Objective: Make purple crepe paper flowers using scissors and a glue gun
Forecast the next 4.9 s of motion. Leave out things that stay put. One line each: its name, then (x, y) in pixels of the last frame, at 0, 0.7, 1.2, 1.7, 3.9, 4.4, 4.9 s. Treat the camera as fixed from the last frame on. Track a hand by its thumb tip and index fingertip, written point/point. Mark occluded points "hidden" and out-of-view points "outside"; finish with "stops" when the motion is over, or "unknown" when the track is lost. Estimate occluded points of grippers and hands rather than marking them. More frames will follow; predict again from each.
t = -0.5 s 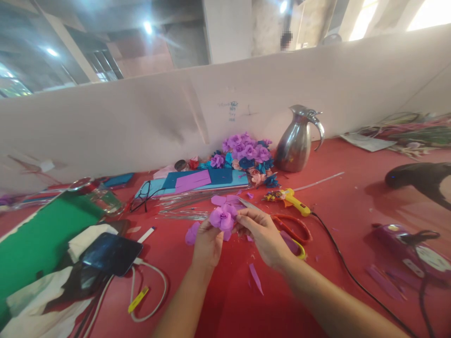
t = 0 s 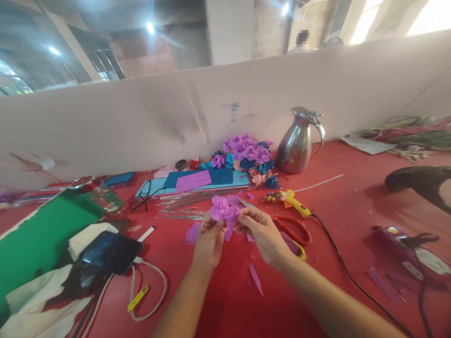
purple crepe paper flower: (222, 210) (206, 217) (200, 219) (200, 221) (178, 230) (179, 227) hidden
scissors with yellow and red handles: (276, 226) (276, 226) (276, 226) hidden (243, 237) stops
purple crepe paper petal: hidden (232, 230) (225, 227) (224, 227) (205, 212) (202, 212) hidden
left hand: (225, 220)/(219, 216) (235, 225)/(231, 219) (232, 223)/(227, 218) (226, 219)/(219, 219) (207, 216)/(200, 220) (205, 216)/(198, 217) unknown
right hand: (236, 216)/(238, 220) (235, 227)/(235, 221) (229, 230)/(233, 225) unknown

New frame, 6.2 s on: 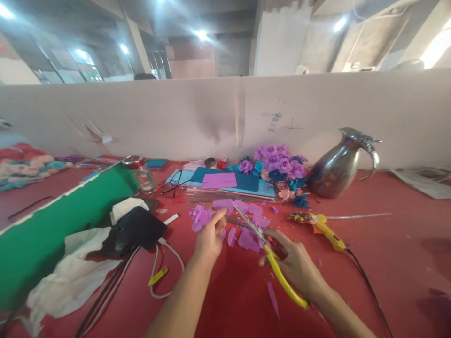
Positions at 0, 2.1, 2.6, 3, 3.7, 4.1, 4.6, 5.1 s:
purple crepe paper flower: (200, 217) hidden hidden hidden (229, 224) (233, 224) (239, 227) (240, 224)
scissors with yellow and red handles: (267, 246) (269, 250) (271, 249) (278, 236) (290, 240) stops
purple crepe paper petal: (223, 206) hidden hidden hidden (252, 227) (267, 236) (264, 240) (260, 253)
right hand: (263, 255)/(260, 238) (268, 258)/(262, 241) (273, 260)/(264, 242) (277, 245)/(275, 231) (266, 241)/(261, 234) (272, 236)/(274, 241) (266, 248)/(266, 239) unknown

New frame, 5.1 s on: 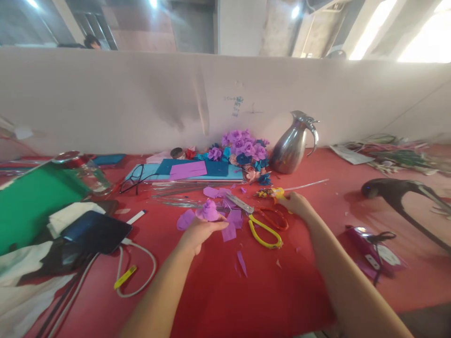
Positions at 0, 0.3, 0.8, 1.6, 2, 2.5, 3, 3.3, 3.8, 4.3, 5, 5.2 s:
purple crepe paper flower: (209, 210) (211, 211) (216, 213) (218, 217) stops
yellow hot glue gun: (280, 197) (280, 197) (276, 209) (251, 233) (250, 235) (251, 234) (253, 231) (255, 230) (252, 231) (249, 235) stops
purple crepe paper petal: (229, 232) (225, 234) (224, 235) stops
left hand: (228, 224)/(224, 222) (224, 226)/(221, 224) (221, 228)/(217, 229) (218, 232)/(217, 237) (217, 234)/(215, 238) stops

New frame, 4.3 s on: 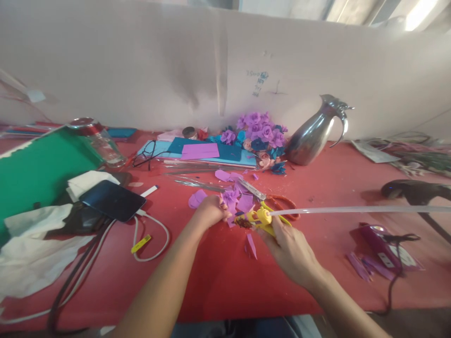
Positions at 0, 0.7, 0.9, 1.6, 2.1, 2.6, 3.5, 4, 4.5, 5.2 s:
purple crepe paper flower: (230, 199) (229, 199) (230, 199) (230, 199) (230, 198) (230, 199) (228, 199) (228, 196) (228, 189) (229, 178)
yellow hot glue gun: (261, 219) (260, 220) (261, 219) (267, 215) (264, 215) (265, 215) (291, 180) (288, 182) stops
purple crepe paper petal: (232, 218) (231, 219) (231, 218) (233, 219) (233, 217) (233, 218) (232, 218) (238, 216) (241, 210) (254, 181)
left hand: (224, 217)/(224, 218) (224, 217)/(224, 219) (224, 217)/(224, 218) (225, 218)/(223, 217) (224, 216)/(225, 216) (224, 217)/(223, 216) (226, 214)/(225, 218) (234, 211)/(234, 208) unknown
right hand: (265, 229)/(266, 227) (264, 231)/(264, 228) (264, 230)/(263, 226) (269, 228)/(270, 224) (267, 225)/(267, 222) (269, 225)/(270, 226) (283, 178)/(289, 186) (286, 184)/(284, 184) (243, 205)/(241, 209) (261, 180)/(258, 185)

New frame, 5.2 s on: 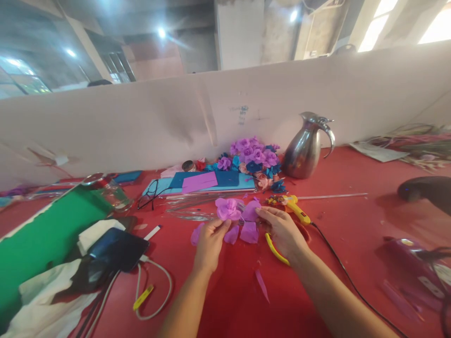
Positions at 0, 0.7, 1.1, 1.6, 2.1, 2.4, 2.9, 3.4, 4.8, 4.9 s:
purple crepe paper petal: (251, 210) (251, 209) (249, 210) (245, 210) (244, 211) (244, 209) (242, 208) stops
left hand: (233, 219)/(236, 219) (235, 224)/(234, 234) (233, 220)/(232, 219) (238, 220)/(235, 220) (240, 221)/(237, 219) (241, 220)/(240, 220) (242, 223)/(242, 221) (243, 227)/(241, 232) stops
right hand: (257, 210)/(257, 213) (258, 209)/(258, 212) (257, 210)/(256, 213) (251, 211)/(250, 214) (250, 213)/(248, 214) (249, 213)/(246, 215) (246, 214)/(242, 216) (244, 216)/(238, 218) (241, 217)/(238, 227) (240, 218)/(237, 228)

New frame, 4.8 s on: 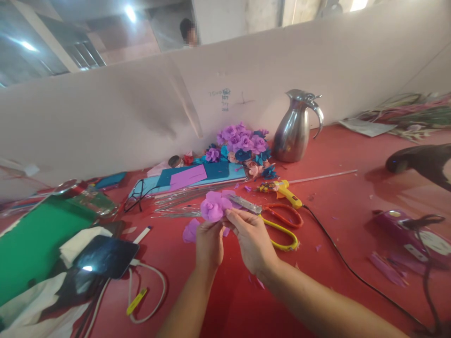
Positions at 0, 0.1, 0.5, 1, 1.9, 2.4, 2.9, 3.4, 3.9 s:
purple crepe paper flower: (214, 207) (214, 207) (214, 208) (219, 214) (229, 208) (231, 201) (224, 212) (218, 212) (223, 214)
left hand: (230, 217)/(231, 223) (230, 218)/(230, 226) (230, 219)/(229, 225) (234, 223)/(234, 223) (237, 223)/(241, 218) (231, 220)/(232, 218) (227, 220)/(229, 217) (219, 217)/(222, 215) (220, 218)/(225, 214)
right hand: (227, 212)/(224, 222) (226, 213)/(224, 223) (223, 218)/(218, 214) (227, 220)/(227, 228) (224, 217)/(224, 221) (229, 213)/(228, 215) (221, 224)/(218, 222) (230, 221)/(226, 221) (233, 210)/(234, 218)

